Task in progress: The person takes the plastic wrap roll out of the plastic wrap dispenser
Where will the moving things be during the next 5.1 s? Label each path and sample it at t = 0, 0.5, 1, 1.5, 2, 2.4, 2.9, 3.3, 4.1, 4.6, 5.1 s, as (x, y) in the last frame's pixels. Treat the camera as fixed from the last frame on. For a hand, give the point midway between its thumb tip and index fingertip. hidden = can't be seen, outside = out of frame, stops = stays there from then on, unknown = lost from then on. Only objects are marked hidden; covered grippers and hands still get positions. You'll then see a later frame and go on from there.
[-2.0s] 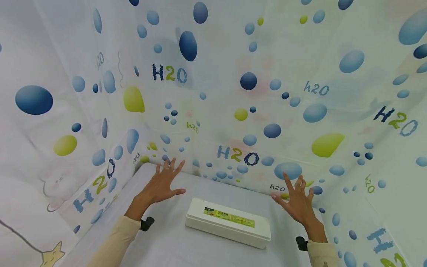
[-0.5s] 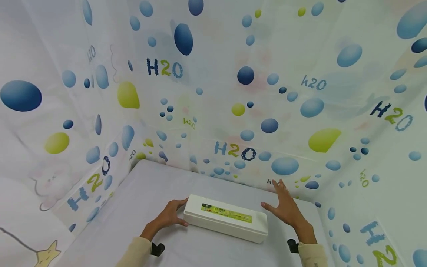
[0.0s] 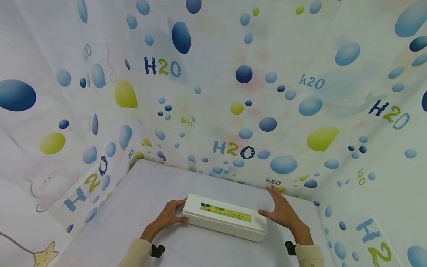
white dispenser lid with yellow-green label: (225, 212) (225, 212) (225, 212) (224, 212) (224, 213) (224, 212) (227, 207) (234, 205) (247, 204) (250, 204) (253, 204)
right hand: (257, 199) (252, 210) (245, 219) (246, 222) (246, 222) (246, 221) (249, 219) (254, 219) (265, 223) (268, 223) (271, 223)

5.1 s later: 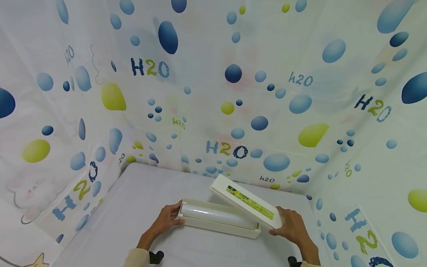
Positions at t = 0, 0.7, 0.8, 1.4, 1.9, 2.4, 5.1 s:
white dispenser lid with yellow-green label: (248, 202) (252, 202) (252, 202) (260, 204) (263, 204) (269, 207) hidden
right hand: (266, 220) (268, 222) (269, 223) (275, 226) (279, 228) (284, 231) unknown

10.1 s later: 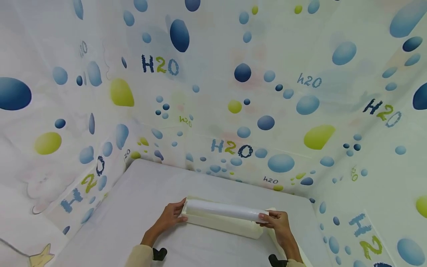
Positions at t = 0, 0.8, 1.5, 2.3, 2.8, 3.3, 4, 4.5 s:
plastic wrap roll: (227, 210) (228, 197) (229, 191) (227, 194) (227, 194) (225, 195) (224, 197) hidden
right hand: (254, 213) (255, 203) (254, 195) (249, 195) (248, 195) (246, 199) (245, 204) unknown

